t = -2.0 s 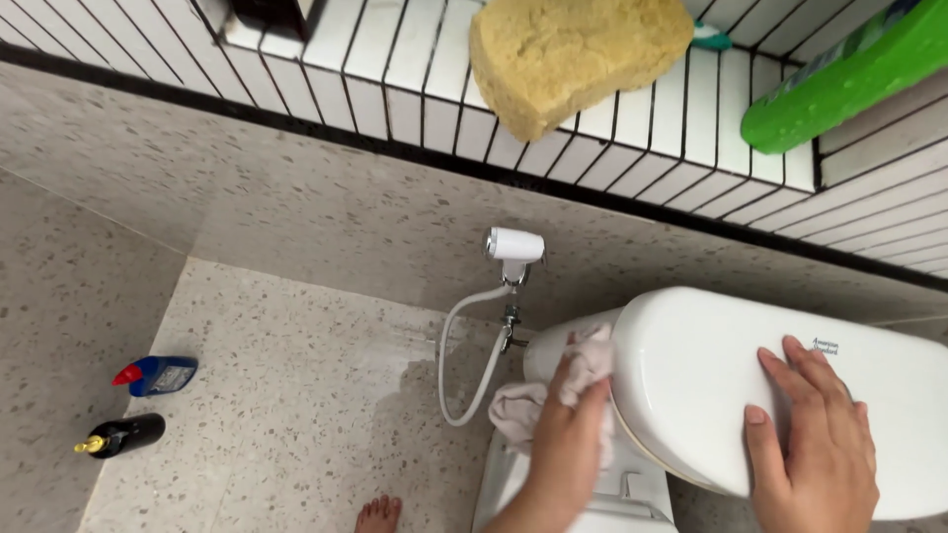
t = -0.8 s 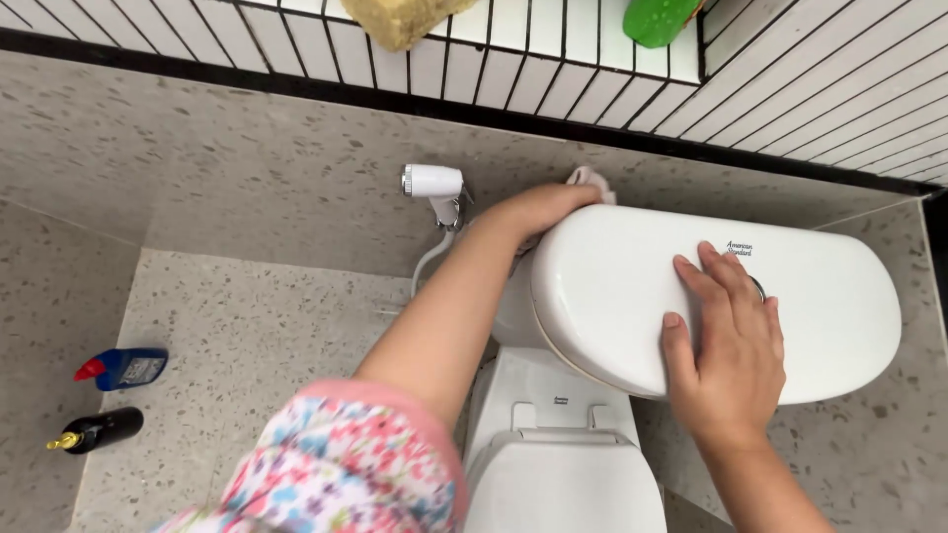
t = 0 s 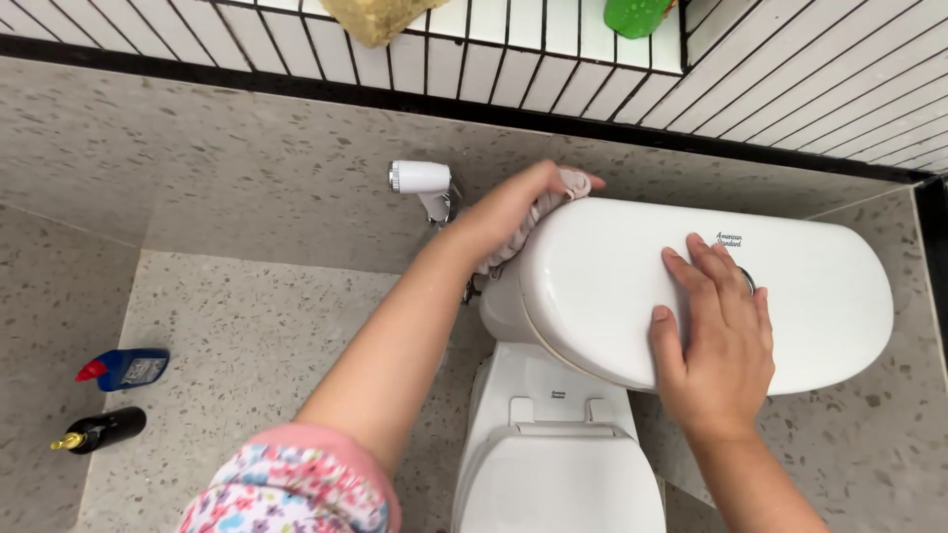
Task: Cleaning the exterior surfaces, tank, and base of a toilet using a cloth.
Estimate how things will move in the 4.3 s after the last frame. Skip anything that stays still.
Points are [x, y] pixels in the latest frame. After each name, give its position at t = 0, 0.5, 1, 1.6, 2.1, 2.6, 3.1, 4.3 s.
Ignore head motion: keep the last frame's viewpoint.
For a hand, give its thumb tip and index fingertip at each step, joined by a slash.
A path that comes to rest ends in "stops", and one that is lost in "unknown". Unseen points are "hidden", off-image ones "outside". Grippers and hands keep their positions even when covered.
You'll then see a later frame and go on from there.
pale pink cloth: [536, 212] [511, 235] [472, 285] [536, 197] [486, 270] [498, 235] [522, 210] [487, 252]
left hand: [564, 179]/[605, 190] [510, 222]/[510, 236] [479, 263]/[474, 272] [524, 214]/[539, 221] [494, 253]/[499, 265] [492, 242]/[512, 246] [551, 207]/[560, 224] [502, 235]/[512, 254]

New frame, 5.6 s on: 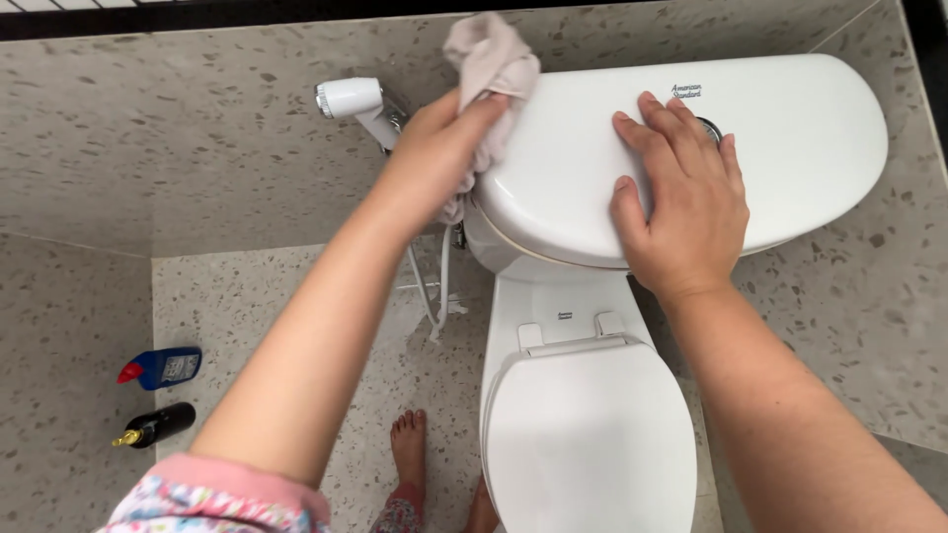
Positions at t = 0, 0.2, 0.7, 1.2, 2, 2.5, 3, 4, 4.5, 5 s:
pale pink cloth: [489, 92] [515, 74] [459, 169] [447, 208] [447, 206] [486, 147] [419, 142] [537, 52] [460, 241] [535, 77]
left hand: [488, 99]/[507, 100] [503, 67]/[510, 76] [502, 89]/[515, 116] [494, 126]/[509, 138] [440, 170]/[478, 182] [544, 179]/[537, 149] [558, 96]/[529, 69] [540, 43]/[521, 77] [441, 192]/[471, 186] [535, 88]/[519, 81]
right hand: [625, 184]/[621, 123] [624, 187]/[621, 125] [629, 189]/[619, 128] [627, 193]/[619, 124] [630, 194]/[626, 133] [619, 196]/[617, 137] [615, 202]/[608, 145] [625, 198]/[620, 134] [632, 198]/[630, 137] [635, 199]/[636, 138]

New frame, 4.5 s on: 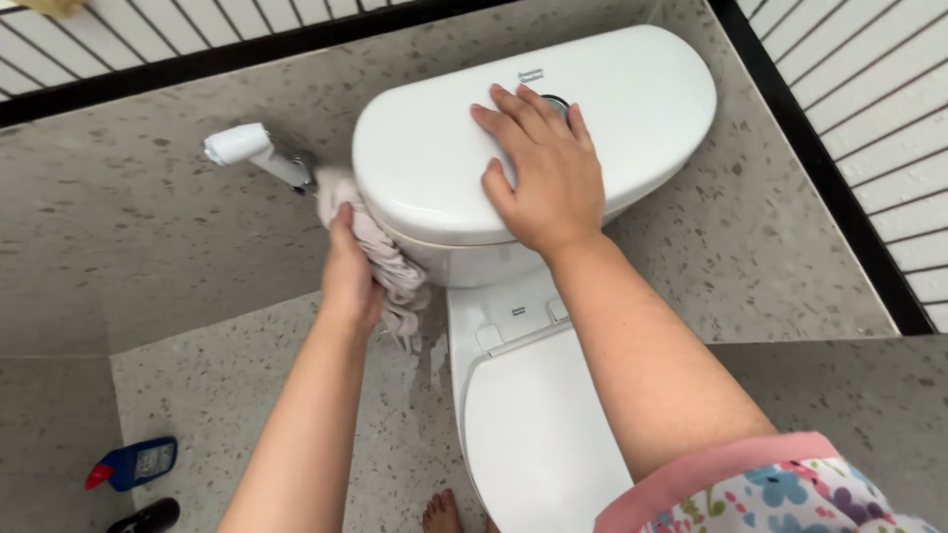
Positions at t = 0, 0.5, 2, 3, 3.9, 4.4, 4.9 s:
pale pink cloth: [376, 249] [396, 83] [374, 154] [422, 270] [484, 285] [474, 300] [487, 299]
left hand: [342, 205]/[378, 198] [392, 90]/[387, 91] [474, 179]/[466, 122] [375, 251]/[409, 235] [433, 264]/[469, 241] [419, 270]/[447, 250] [432, 281]/[465, 260]
right hand: [497, 165]/[480, 112] [501, 165]/[486, 112] [495, 160]/[489, 107] [498, 161]/[484, 100] [498, 159]/[486, 99] stops

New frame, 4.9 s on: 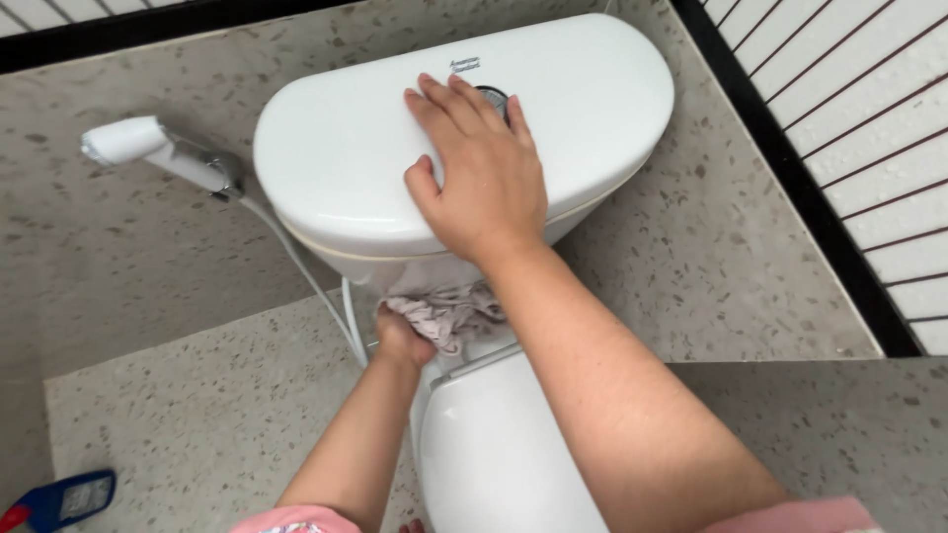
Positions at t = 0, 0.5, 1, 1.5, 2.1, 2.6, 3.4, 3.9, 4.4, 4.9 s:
pale pink cloth: [447, 314] [414, 330] [411, 403] outside [550, 418] [545, 324] [457, 410] [445, 504] [457, 356] [447, 399]
left hand: [387, 296]/[422, 273] [358, 299]/[414, 280] [370, 362]/[429, 344] [458, 465]/[463, 444] [555, 467]/[551, 419] [541, 344]/[534, 318] [463, 445]/[442, 405] [484, 529]/[431, 478] [432, 363]/[439, 341] [448, 406]/[439, 376]
right hand: [427, 161]/[414, 94] [418, 154]/[397, 113] [387, 361]/[377, 300] [562, 514]/[561, 480] [555, 483]/[570, 437] [545, 347]/[562, 309] [481, 446]/[483, 397] [557, 525]/[555, 465] [585, 505]/[586, 466] [552, 519]/[557, 474]

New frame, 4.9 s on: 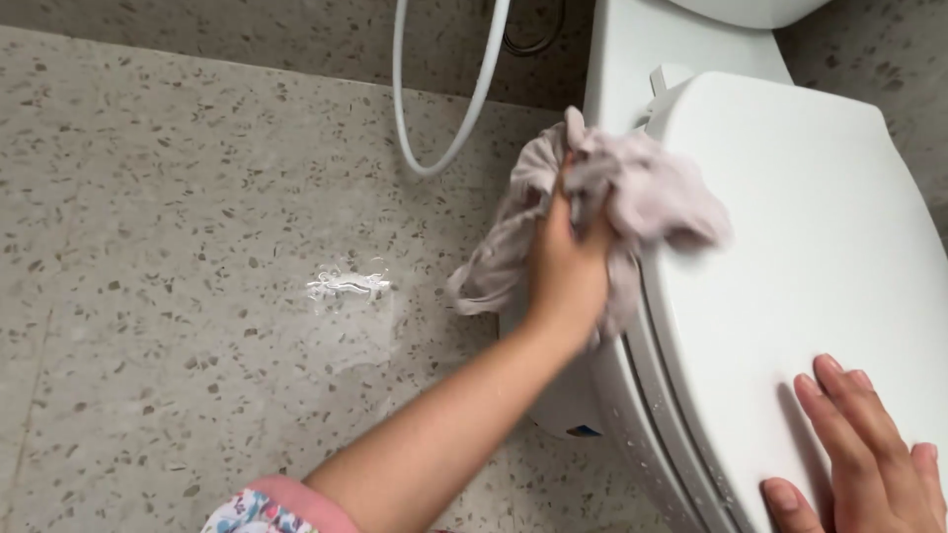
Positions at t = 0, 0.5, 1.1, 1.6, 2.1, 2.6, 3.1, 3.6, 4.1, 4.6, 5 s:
pale pink cloth: [600, 207] [582, 285] [638, 230] [655, 113] [658, 121] [652, 102] [662, 192] [655, 201] [665, 79] [657, 243] [680, 104]
left hand: [615, 208]/[595, 169] [634, 314]/[622, 273] [733, 266]/[651, 184] [725, 132]/[669, 66] [700, 170]/[663, 101] [713, 113]/[667, 60] [693, 221]/[677, 121] [661, 263]/[659, 172] [723, 100]/[698, 41] [666, 299]/[674, 178] [709, 127]/[706, 50]
right hand: [765, 476]/[807, 393] [757, 487]/[794, 407] [768, 482]/[799, 398] [792, 104]/[796, 55] [773, 91]/[764, 51] [814, 69]/[764, 53] [802, 77]/[763, 57] [785, 89]/[763, 64] [789, 92]/[776, 62] [791, 88]/[772, 63] [784, 100]/[766, 72]

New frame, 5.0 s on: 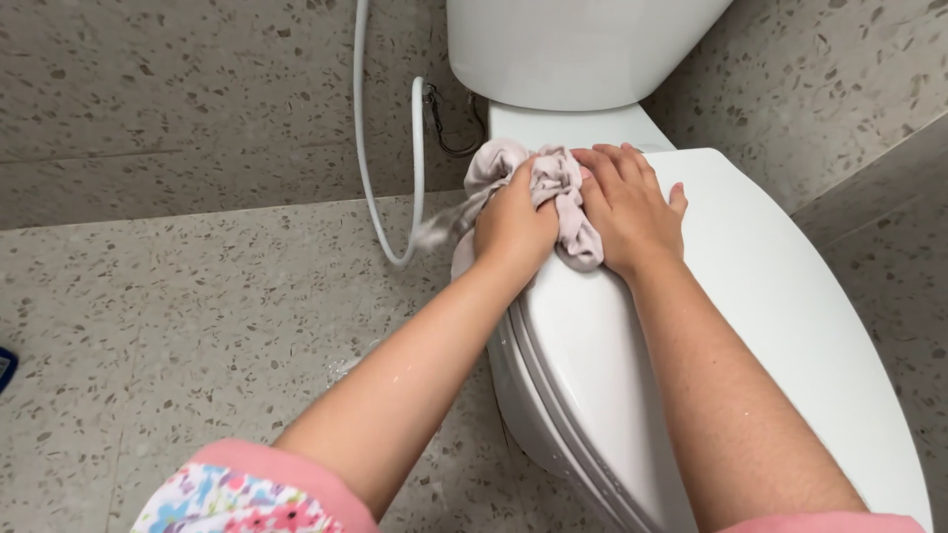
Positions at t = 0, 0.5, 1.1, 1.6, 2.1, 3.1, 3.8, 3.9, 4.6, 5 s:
pale pink cloth: [530, 192] [537, 336] [532, 223] [530, 234] [558, 208] [520, 234] [515, 192] [505, 236] [509, 251] [518, 218]
left hand: [552, 202]/[535, 155] [545, 386]/[531, 291] [545, 246]/[528, 188] [545, 237]/[525, 189] [571, 159]/[584, 132] [561, 273]/[517, 214] [526, 197]/[495, 173] [524, 237]/[488, 211] [534, 251]/[496, 230] [541, 223]/[503, 186]
right hand: [585, 176]/[578, 157] [589, 173]/[582, 157] [590, 182]/[582, 163] [587, 186]/[580, 168] [579, 221]/[585, 162] [584, 182]/[579, 164] stops

